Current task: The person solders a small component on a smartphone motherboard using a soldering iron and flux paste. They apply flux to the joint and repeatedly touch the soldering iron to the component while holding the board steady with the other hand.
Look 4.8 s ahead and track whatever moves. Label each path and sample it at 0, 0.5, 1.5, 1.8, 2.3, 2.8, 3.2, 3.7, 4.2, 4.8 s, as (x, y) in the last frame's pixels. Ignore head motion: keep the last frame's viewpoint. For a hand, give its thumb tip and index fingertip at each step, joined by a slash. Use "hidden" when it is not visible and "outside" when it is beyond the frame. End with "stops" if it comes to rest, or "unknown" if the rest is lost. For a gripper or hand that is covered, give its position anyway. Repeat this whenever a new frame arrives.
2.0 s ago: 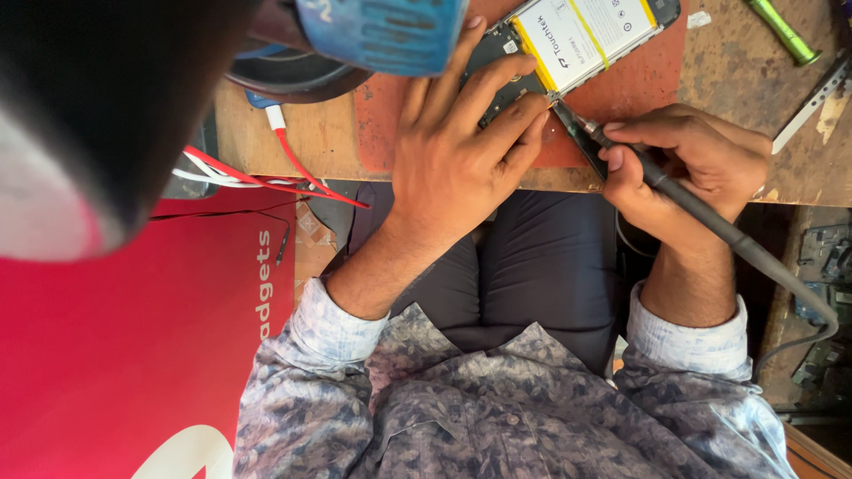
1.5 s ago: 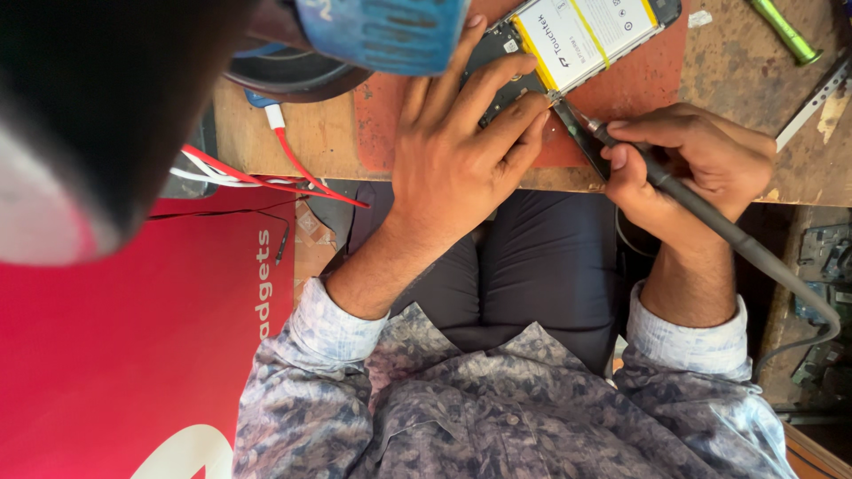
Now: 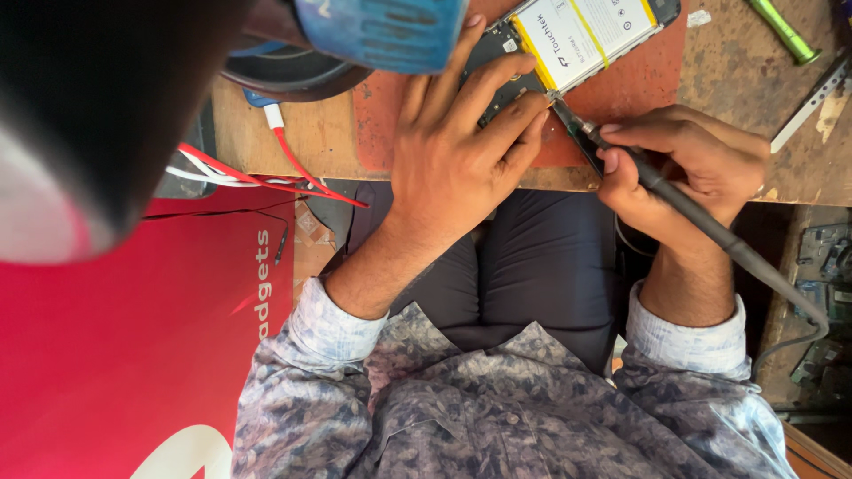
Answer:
black soldering iron: (682, 202) (682, 202) (685, 202) (682, 203) (683, 203) (684, 202) (685, 204) (684, 204) (696, 209) (744, 173)
right hand: (606, 146)/(623, 130) (603, 146)/(620, 129) (605, 137)/(623, 126) (604, 142)/(622, 129) (603, 144)/(619, 129) (604, 141)/(620, 128) (602, 143)/(620, 128) (605, 144)/(622, 128) (621, 138)/(637, 130) (710, 104)/(728, 103)

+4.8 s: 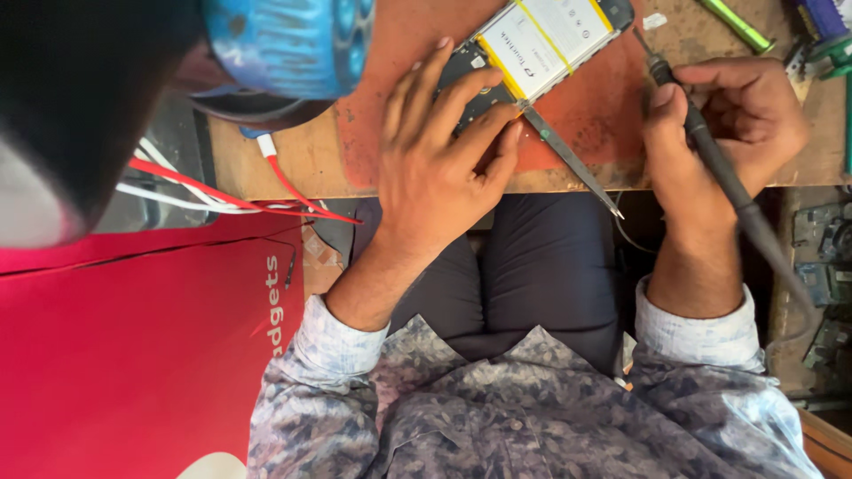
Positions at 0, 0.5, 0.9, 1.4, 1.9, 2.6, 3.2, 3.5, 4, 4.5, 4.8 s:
black soldering iron: (714, 157) (730, 196) (777, 138) (823, 150) outside (738, 142) (725, 136) (727, 136) (725, 135) (728, 134) (759, 138)
purple flux paste tube: (823, 16) (823, 16) (823, 16) hidden hidden (639, 128) (629, 123) (631, 122) (630, 121) (633, 121) (651, 122)
right hand: (672, 94)/(691, 91) (663, 143)/(674, 132) (730, 103)/(713, 95) (764, 89)/(763, 67) (816, 73)/outside (704, 127)/(708, 132) (685, 121)/(699, 132) (689, 123)/(701, 130) (698, 121)/(700, 128) (699, 120)/(703, 128) (719, 128)/(724, 128)

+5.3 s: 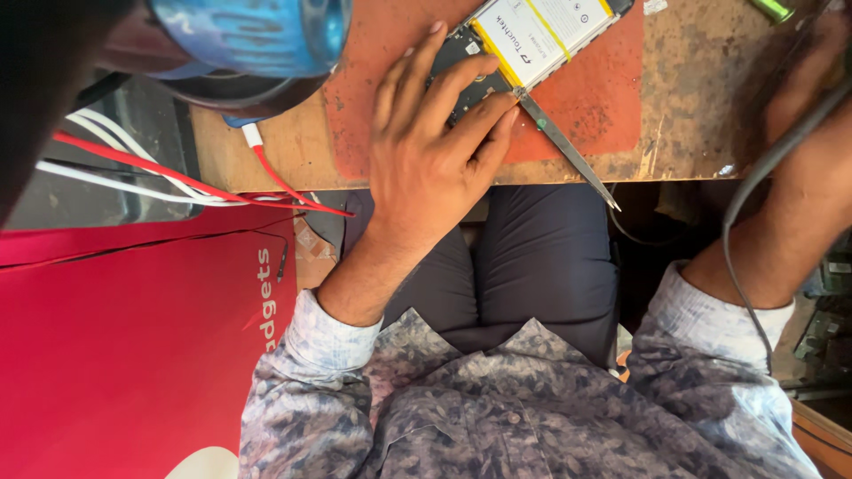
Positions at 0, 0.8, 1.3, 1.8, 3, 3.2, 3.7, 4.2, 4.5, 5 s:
black soldering iron: (772, 127) (780, 137) (781, 135) (785, 139) (661, 189) (663, 189) (659, 190) (656, 190) (662, 193) (655, 190)
purple flux paste tube: (712, 73) (806, 21) stops
right hand: (813, 56)/(833, 36) (749, 97)/(737, 107) (738, 90)/(727, 102) (743, 89)/(739, 97) (581, 142)/(599, 120) (583, 145)/(600, 123) (578, 143)/(598, 124) (575, 144)/(597, 124) (580, 145)/(601, 124) (574, 141)/(596, 119)

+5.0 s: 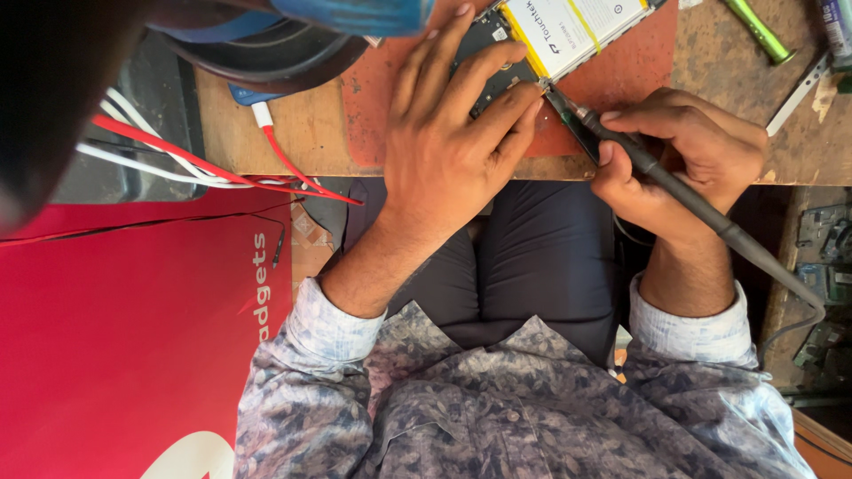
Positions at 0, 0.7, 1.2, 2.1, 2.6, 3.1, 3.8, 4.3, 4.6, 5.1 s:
black soldering iron: (680, 192) (681, 194) (678, 194) (678, 196) (679, 196) (680, 196) (678, 196) (682, 198) (679, 197) (701, 195)
right hand: (599, 137)/(624, 116) (600, 140)/(624, 120) (597, 140)/(621, 119) (599, 140)/(624, 122) (599, 140)/(624, 123) (599, 142)/(624, 119) (599, 140)/(624, 118) (602, 142)/(627, 119) (601, 142)/(627, 119) (625, 131)/(651, 113)

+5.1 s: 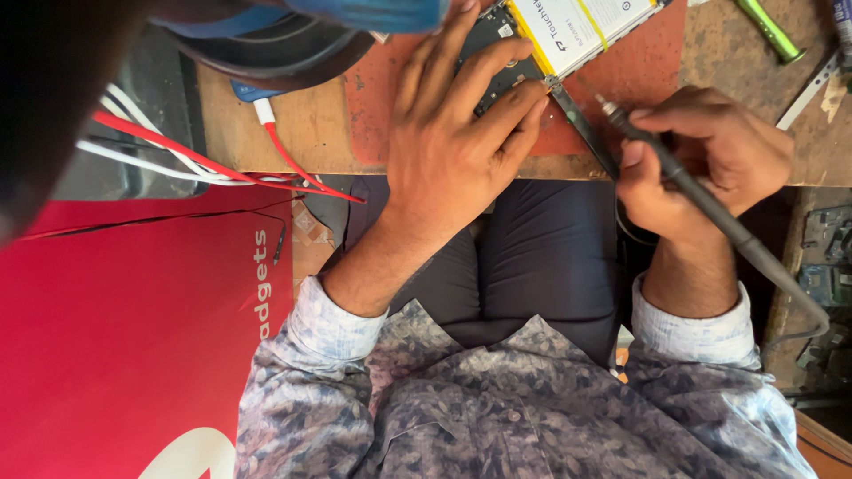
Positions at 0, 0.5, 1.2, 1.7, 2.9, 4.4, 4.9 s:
black soldering iron: (703, 197) (696, 200) (679, 188) (682, 188) (749, 205) (751, 213) (705, 200)
right hand: (626, 132)/(652, 114) (619, 135)/(635, 114) (599, 145)/(618, 119) (602, 146)/(623, 121) (718, 154)/(709, 153) (676, 145)/(685, 129) (615, 145)/(630, 118)

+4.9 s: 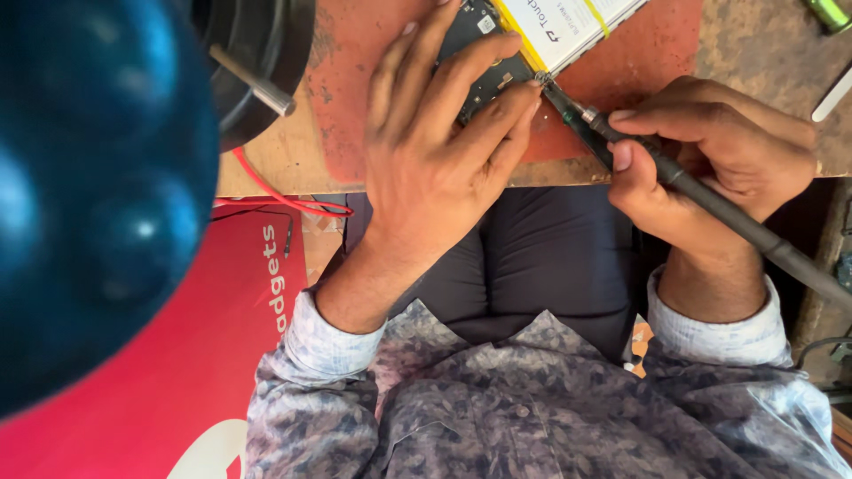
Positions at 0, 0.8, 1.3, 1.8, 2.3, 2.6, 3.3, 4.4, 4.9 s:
black soldering iron: (719, 208) (718, 206) (720, 205) (727, 208) (720, 208) (721, 207) (717, 210) (738, 212) (785, 197)
right hand: (617, 144)/(635, 113) (619, 140)/(634, 116) (618, 140)/(635, 108) (622, 136)/(637, 111) (621, 144)/(639, 116) (617, 141)/(635, 113) (613, 145)/(632, 116) (644, 136)/(664, 111) (710, 102)/(724, 97)

